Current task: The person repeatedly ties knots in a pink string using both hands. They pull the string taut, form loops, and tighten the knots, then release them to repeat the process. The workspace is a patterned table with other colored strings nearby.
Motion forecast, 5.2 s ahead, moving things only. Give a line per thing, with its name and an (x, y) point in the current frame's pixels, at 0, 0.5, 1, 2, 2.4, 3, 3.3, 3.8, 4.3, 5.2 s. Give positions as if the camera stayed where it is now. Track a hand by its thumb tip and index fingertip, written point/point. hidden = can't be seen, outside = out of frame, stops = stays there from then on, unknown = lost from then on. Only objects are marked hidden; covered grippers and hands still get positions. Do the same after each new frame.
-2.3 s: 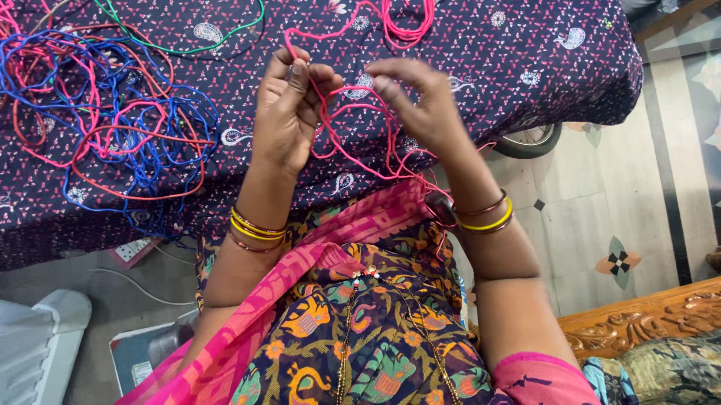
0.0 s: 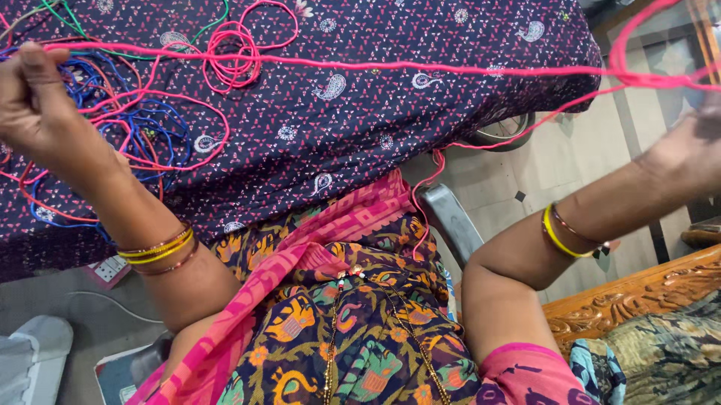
pink string: (360, 65) (426, 49) (373, 106) (382, 65) (395, 166) (379, 129) (365, 134) (283, 93) (340, 103) (409, 60)
left hand: (40, 47)/(73, 64) (342, 101)/(344, 65) (359, 120)/(368, 99) (176, 65)/(150, 81) (305, 138)/(328, 113) (385, 170)/(386, 154) (363, 164)/(361, 159) (209, 91)/(219, 83) (324, 123)/(323, 119) (154, 63)/(139, 78)

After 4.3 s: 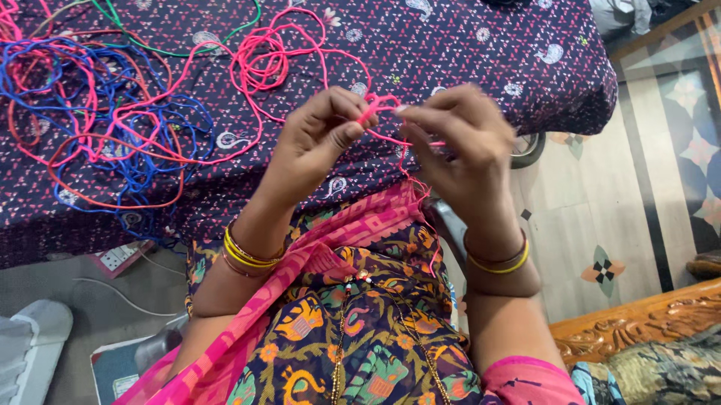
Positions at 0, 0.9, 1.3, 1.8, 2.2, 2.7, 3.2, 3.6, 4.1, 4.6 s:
pink string: (375, 108) (444, 72) (384, 113) (413, 146) (395, 130) (405, 149) (383, 137) (341, 89) (308, 81) (341, 118)
left hand: (357, 126)/(356, 123) (198, 57)/(182, 70) (302, 136)/(317, 95) (398, 171)/(408, 151) (368, 120)/(367, 109) (397, 154)/(393, 144) (376, 132)/(372, 124) (239, 66)/(233, 82) (238, 70)/(232, 82) (327, 101)/(320, 101)
right hand: (399, 129)/(405, 110) (710, 67)/(675, 71) (599, 87)/(575, 92) (545, 86)/(530, 89) (554, 43)/(540, 50) (516, 52)/(511, 48) (392, 137)/(387, 122) (516, 77)/(514, 82) (687, 45)/(676, 42) (454, 114)/(448, 111)

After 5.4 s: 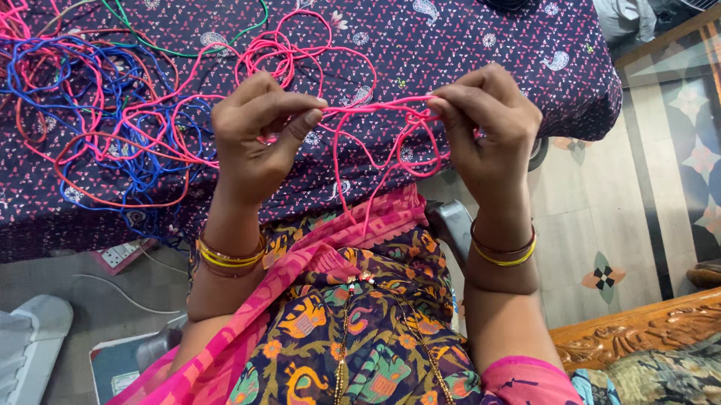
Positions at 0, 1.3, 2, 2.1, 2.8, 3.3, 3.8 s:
pink string: (366, 110) (380, 106) (358, 90) (362, 92) (370, 86) (370, 94) (412, 149)
left hand: (321, 110)/(320, 100) (316, 109)/(311, 127) (340, 111)/(338, 130) (347, 110)/(348, 129) (292, 91)/(283, 96) (314, 116)/(306, 90) (373, 150)/(376, 136)
right hand: (431, 96)/(436, 95) (531, 61)/(530, 56) (424, 137)/(434, 136) (355, 185)/(384, 165) (551, 72)/(545, 70) (515, 85)/(521, 85) (526, 85)/(532, 83)

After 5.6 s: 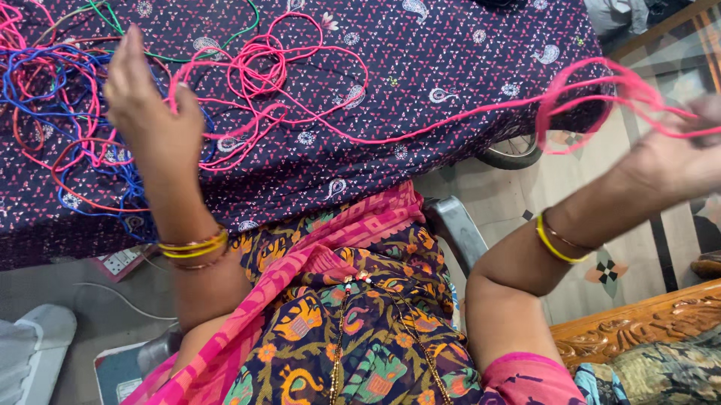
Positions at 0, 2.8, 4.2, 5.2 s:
pink string: (360, 137) (379, 122) (363, 86) (384, 113)
left hand: (175, 87)/(144, 40) (318, 113)/(327, 122) (315, 106)/(335, 116) (349, 120)/(363, 111)
right hand: outside outside (419, 125)/(418, 114) (496, 86)/(481, 86)

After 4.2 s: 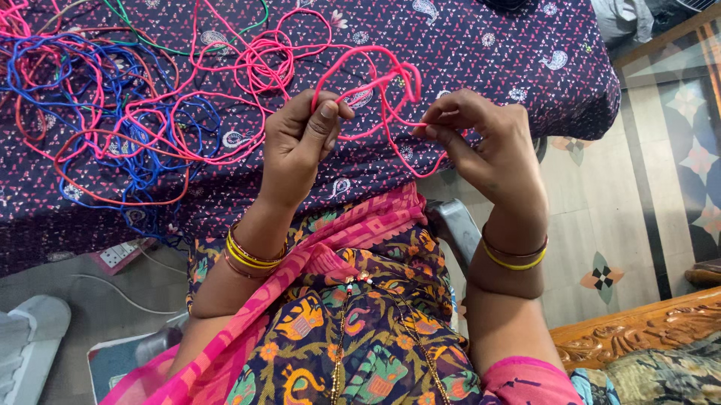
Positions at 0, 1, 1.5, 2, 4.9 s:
pink string: (377, 88) (397, 114) (362, 93) (369, 103) (317, 125)
left hand: (330, 105)/(347, 116) (362, 121)/(375, 112) (252, 63)/(266, 67) (317, 93)/(332, 98) (411, 159)/(408, 155)
right hand: (430, 128)/(430, 117) (510, 93)/(495, 92) unknown

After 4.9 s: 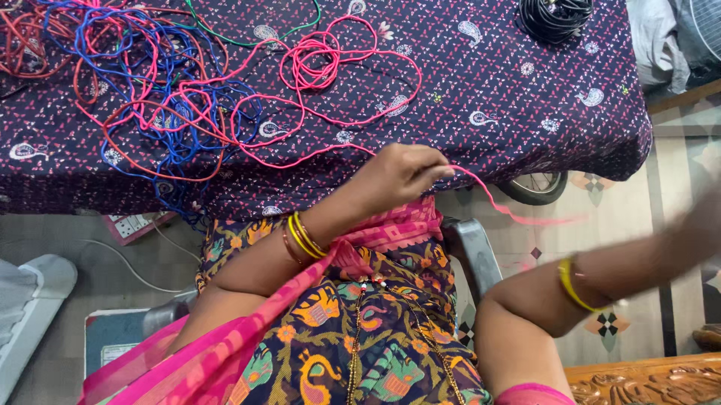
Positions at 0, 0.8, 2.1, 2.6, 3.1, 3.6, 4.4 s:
pink string: (360, 124) (424, 154) (358, 32) (395, 46) (402, 86) (393, 18) (375, 35)
left hand: (448, 170)/(444, 165) (416, 160)/(407, 157) outside (372, 27)/(376, 53) (394, 97)/(390, 106) outside outside
right hand: (586, 150)/(617, 101) (716, 167)/(710, 159) (578, 228)/(587, 216) (432, 89)/(465, 43) (581, 77)/(549, 86) outside (430, 93)/(430, 87)

